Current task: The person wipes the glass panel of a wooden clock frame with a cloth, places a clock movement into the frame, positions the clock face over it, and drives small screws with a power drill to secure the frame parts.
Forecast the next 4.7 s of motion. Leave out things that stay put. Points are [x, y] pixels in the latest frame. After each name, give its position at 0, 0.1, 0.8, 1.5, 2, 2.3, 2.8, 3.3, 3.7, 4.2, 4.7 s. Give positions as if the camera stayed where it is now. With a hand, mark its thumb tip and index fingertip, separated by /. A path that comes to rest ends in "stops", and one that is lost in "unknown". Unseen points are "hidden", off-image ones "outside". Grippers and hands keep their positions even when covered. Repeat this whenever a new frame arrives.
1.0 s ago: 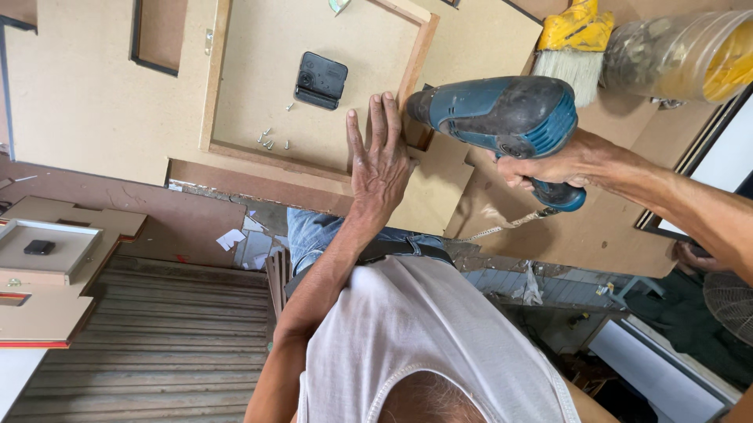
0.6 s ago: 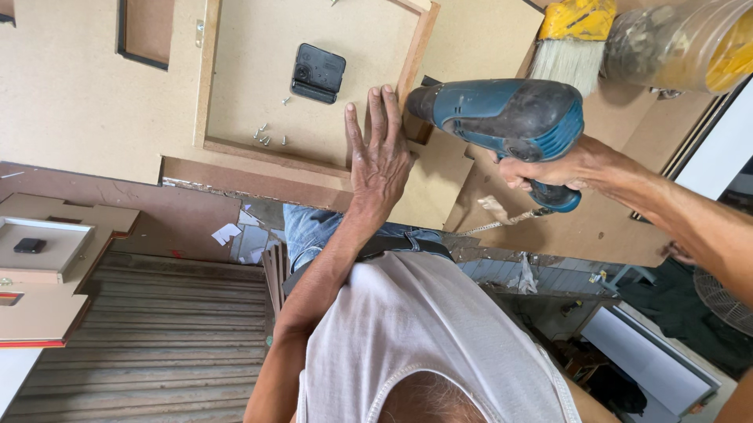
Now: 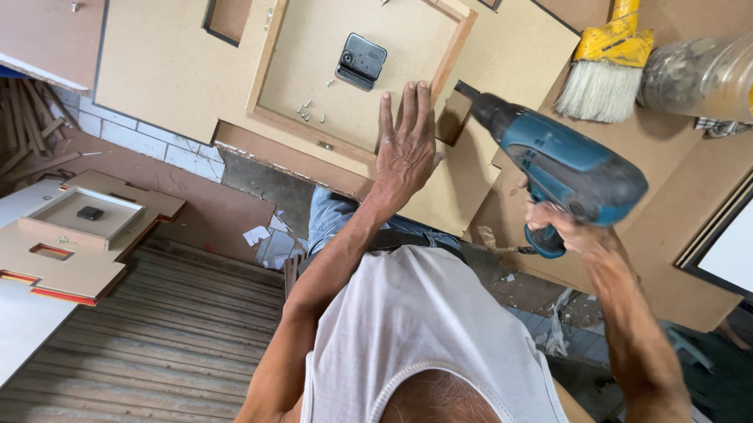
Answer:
blue power drill: [562, 170] [588, 202] [588, 220] [493, 114] [485, 153] [500, 232] [519, 246] [521, 246] [539, 234] [546, 208] [512, 164]
small metal screw: hidden hidden hidden hidden [339, 76] [389, 104] [433, 123] [429, 129] [437, 132] [448, 118] [428, 101]
left hand: [436, 151]/[422, 101] [441, 153]/[430, 109] [306, 92]/[311, 96] [322, 78]/[324, 81] [322, 84]/[335, 68] [368, 97]/[381, 95] [423, 116]/[434, 117] [422, 125]/[431, 124] [433, 130]/[438, 125] [446, 128]/[452, 92] [398, 114]/[402, 62]
right hand: [529, 213]/[528, 184] [535, 230]/[545, 195] [527, 245]/[539, 207] [466, 170]/[460, 135] [452, 199]/[445, 167] [458, 257]/[454, 228] [474, 269]/[474, 236] [478, 268]/[478, 236] [501, 269]/[493, 236] [522, 250]/[502, 221] [507, 203]/[481, 184]

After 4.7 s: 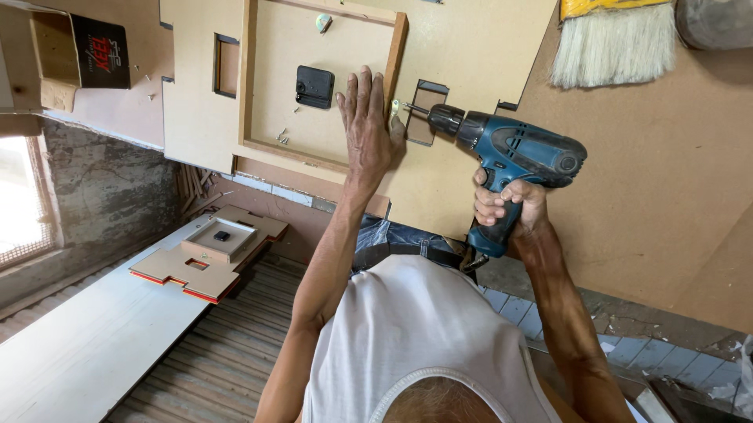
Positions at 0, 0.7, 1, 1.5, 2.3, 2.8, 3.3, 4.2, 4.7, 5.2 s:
blue power drill: [514, 153] [499, 152] [499, 151] [497, 153] [500, 149] [501, 149] [499, 148] [534, 61] hidden hidden
wooden clock frame: [321, 92] [321, 92] [321, 92] [321, 92] [321, 92] [321, 92] [321, 92] [321, 92] [328, 76] [306, 93]
left hand: [389, 123]/[375, 76] [381, 123]/[373, 81] [381, 123]/[373, 81] [381, 124]/[374, 82] [382, 124]/[376, 83] [382, 128]/[376, 86] [383, 127]/[378, 86] [294, 135]/[242, 74] [285, 154]/[265, 66] [317, 194]/[262, 131]
right hand: [513, 198]/[482, 181] [496, 194]/[469, 179] [496, 194]/[468, 179] [498, 197]/[468, 181] [499, 194]/[479, 183] [500, 196]/[481, 185] [498, 195]/[481, 184] [509, 153]/[492, 120] unknown

